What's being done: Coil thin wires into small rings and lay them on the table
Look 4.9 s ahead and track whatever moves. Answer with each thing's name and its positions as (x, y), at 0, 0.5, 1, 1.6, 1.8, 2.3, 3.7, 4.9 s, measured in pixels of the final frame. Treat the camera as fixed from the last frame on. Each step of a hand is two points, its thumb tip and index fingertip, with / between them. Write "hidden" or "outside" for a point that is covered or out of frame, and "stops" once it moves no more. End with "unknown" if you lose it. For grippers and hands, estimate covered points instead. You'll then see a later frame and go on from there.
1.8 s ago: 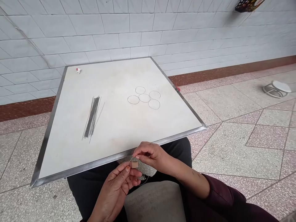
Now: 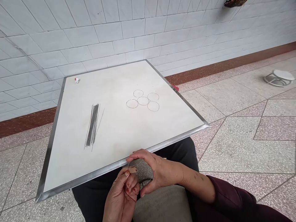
thin wire coiled into a ring: (140, 173) (141, 174) (141, 173) (140, 172) (140, 171) (139, 169) (140, 155) (137, 163)
left hand: (130, 169)/(131, 171) (130, 170)/(131, 173) (131, 171)/(133, 172) (129, 173)/(129, 167) (129, 173)/(129, 167) (128, 169)/(128, 164) (132, 163)/(134, 156) (129, 168)/(131, 164)
right hand: (143, 200)/(130, 159) (144, 203)/(130, 159) (143, 201)/(129, 160) (144, 203)/(134, 152) (144, 200)/(134, 151) (144, 196)/(132, 150) (144, 147)/(142, 150) (139, 157)/(136, 153)

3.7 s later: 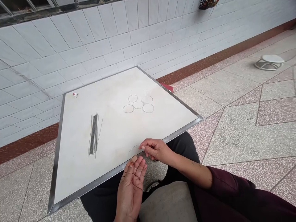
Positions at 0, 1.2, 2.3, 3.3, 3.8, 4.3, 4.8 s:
thin wire coiled into a ring: (139, 155) (136, 163) (135, 157) (136, 162) (135, 159) (136, 161) (137, 162)
left hand: (133, 164)/(134, 157) (129, 168)/(131, 165) (124, 158)/(130, 154) (126, 159)/(132, 154) (126, 159)/(126, 160) (129, 158)/(130, 158) (130, 157)/(132, 159)
right hand: (141, 148)/(140, 151) (137, 157)/(135, 155) (133, 148)/(128, 150) (136, 151)/(129, 153) (136, 151)/(129, 152) (135, 153)/(130, 153) (135, 154)/(130, 155)

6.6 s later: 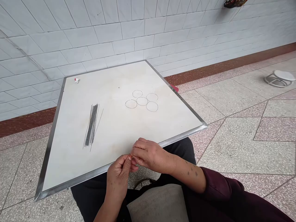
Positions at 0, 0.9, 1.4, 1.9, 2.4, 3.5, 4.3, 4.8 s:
thin wire coiled into a ring: (137, 166) (139, 165) (142, 170) (142, 173) (142, 176) (142, 173) (144, 174) (142, 172)
left hand: (132, 156)/(136, 163) (131, 157)/(135, 157) (135, 164)/(137, 167) (136, 165)/(138, 170) (134, 163)/(136, 172) (137, 163)/(140, 168) (138, 164)/(143, 173) (135, 162)/(138, 169)
right hand: (133, 157)/(135, 159) (138, 152)/(136, 154) (139, 161)/(137, 163) (140, 162)/(136, 165) (139, 162)/(134, 164) (138, 161)/(135, 164) (139, 165)/(136, 165) (138, 164)/(135, 159)

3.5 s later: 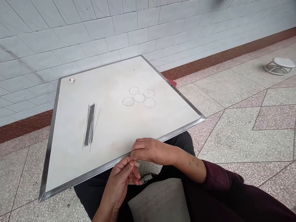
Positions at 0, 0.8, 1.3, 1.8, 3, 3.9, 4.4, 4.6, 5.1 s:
thin wire coiled into a ring: (141, 170) (142, 171) (141, 169) (142, 169) (144, 169) (144, 165) (144, 166) (145, 169) (141, 163)
left hand: (135, 161)/(139, 166) (136, 162)/(141, 169) (133, 159)/(136, 166) (134, 163)/(135, 172) (138, 164)/(140, 170) (134, 164)/(137, 164) (134, 165)/(136, 162) (135, 167)/(137, 163) (131, 164)/(133, 169)
right hand: (136, 159)/(133, 162) (137, 162)/(134, 163) (136, 162)/(133, 157) (138, 160)/(133, 162) (143, 157)/(135, 163) (138, 155)/(134, 156) (138, 159)/(132, 156) (139, 157)/(133, 160) (138, 149)/(135, 149)

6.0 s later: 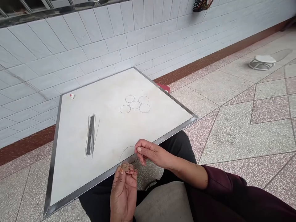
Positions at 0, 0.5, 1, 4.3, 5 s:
thin wire coiled into a ring: (131, 160) (131, 156) (133, 155) (138, 94) (138, 94)
left hand: (124, 168)/(125, 171) (124, 167)/(124, 166) (124, 162)/(125, 162) (96, 161)/(96, 159) (95, 157)/(90, 151)
right hand: (137, 148)/(137, 154) (137, 148)/(135, 152) (135, 149)/(137, 151) (112, 142)/(110, 144) (102, 134)/(101, 137)

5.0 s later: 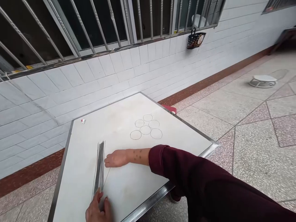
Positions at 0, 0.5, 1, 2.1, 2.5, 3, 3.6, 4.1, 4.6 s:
thin straight wire: (107, 175) (117, 189) (135, 182) (174, 173) (155, 188) (132, 188) (146, 186) (152, 194) (160, 202)
left hand: (105, 198)/(99, 188) (102, 198)/(97, 190) (105, 208)/(103, 200) (162, 171)/(159, 169) (149, 183)/(145, 178) (126, 186)/(126, 183) (131, 190)/(131, 182) (135, 191)/(137, 185) (141, 205)/(149, 199)
right hand: (113, 164)/(112, 168) (126, 170)/(123, 178) (140, 184)/(138, 183) (177, 169)/(173, 169) (166, 175)/(160, 178) (147, 172)/(145, 175) (159, 170)/(154, 171) (163, 166)/(152, 157) (165, 184)/(150, 165)

